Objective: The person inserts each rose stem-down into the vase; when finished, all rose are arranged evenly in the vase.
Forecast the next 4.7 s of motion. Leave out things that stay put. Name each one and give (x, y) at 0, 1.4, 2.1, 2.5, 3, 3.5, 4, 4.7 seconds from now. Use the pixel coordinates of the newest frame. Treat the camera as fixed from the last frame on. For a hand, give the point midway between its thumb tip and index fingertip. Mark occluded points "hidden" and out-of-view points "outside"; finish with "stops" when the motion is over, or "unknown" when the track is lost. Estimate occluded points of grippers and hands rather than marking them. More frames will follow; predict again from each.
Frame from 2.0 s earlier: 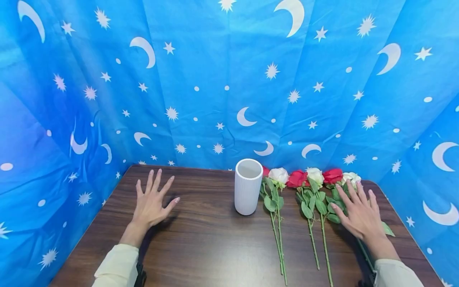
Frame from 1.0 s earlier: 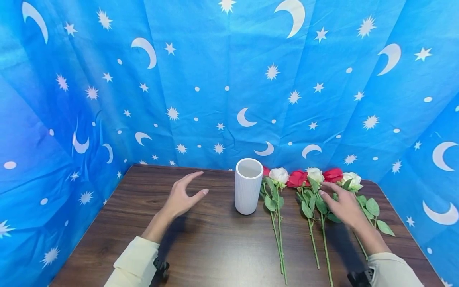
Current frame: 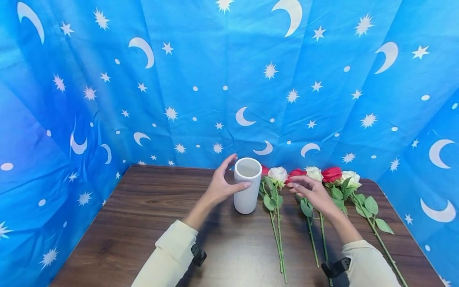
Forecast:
red rose: (265, 171) (265, 171) (265, 171) (265, 170) (264, 167) (261, 160) (264, 150) (273, 135)
left hand: (246, 168) (254, 171) stops
right hand: (294, 181) (274, 193) (268, 196) (270, 195) (273, 193) (272, 187) (272, 175) (276, 160)

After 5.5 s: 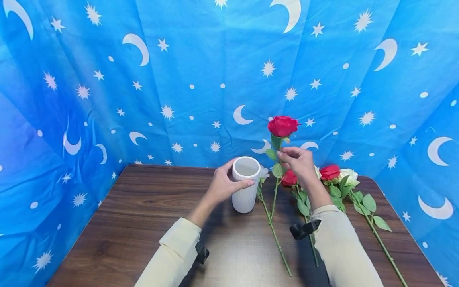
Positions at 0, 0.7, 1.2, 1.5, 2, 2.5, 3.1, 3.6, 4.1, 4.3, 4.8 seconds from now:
red rose: (283, 127) (289, 118) (291, 106) (295, 95) (310, 62) (317, 40) (325, 16) (297, 38) (280, 70) (277, 75) (270, 84)
right hand: (281, 152) (283, 144) (283, 135) (284, 126) (290, 100) (293, 84) (293, 69) (277, 83) (266, 105) (263, 110) (259, 117)

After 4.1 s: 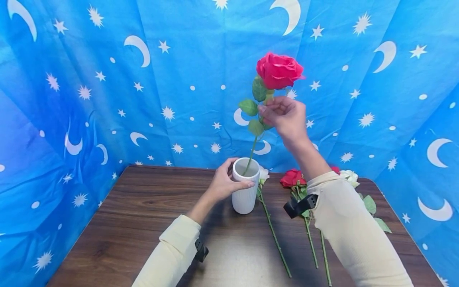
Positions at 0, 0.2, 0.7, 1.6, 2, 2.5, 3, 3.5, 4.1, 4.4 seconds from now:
red rose: (280, 72) (276, 76) (270, 86) (262, 108) (259, 115) (255, 122) (251, 125) (245, 128) (254, 121) (247, 123)
right hand: (265, 106) (263, 111) (258, 118) (253, 136) (252, 141) (249, 148) (248, 151) (246, 152) (248, 146) (248, 147)

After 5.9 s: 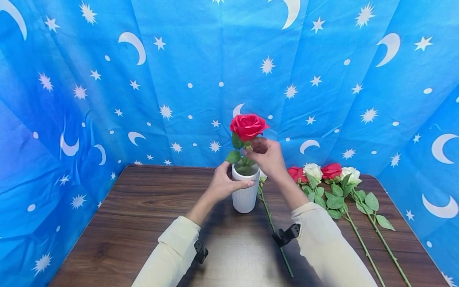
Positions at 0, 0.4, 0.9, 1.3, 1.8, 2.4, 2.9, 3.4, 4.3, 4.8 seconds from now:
red rose: (249, 127) (249, 133) (260, 148) stops
right hand: (248, 148) (254, 148) (266, 150) (272, 150) (284, 156) (283, 169) (273, 181) (266, 187) (267, 193) (266, 195)

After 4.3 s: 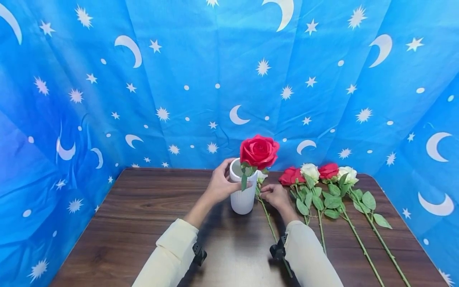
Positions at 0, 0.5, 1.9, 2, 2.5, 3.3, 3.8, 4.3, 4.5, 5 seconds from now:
pale pink rose: (262, 175) (262, 175) (267, 168) (269, 165) (280, 149) (286, 134) (292, 125) (296, 114) (297, 110) (308, 96)
right hand: (265, 194) (264, 195) (270, 186) (271, 185) (276, 175) (283, 160) (285, 154) (286, 145) (286, 143) (289, 133)

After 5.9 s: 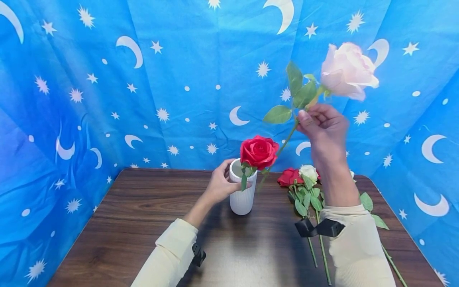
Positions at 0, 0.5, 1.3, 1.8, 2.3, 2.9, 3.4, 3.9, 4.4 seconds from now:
pale pink rose: (348, 72) (400, 58) (320, 107) (266, 131) (252, 121) (248, 114) (252, 116) (261, 118) (261, 118)
right hand: (305, 111) (328, 95) (281, 134) (256, 153) (246, 148) (249, 146) (256, 144) (266, 147) (288, 154)

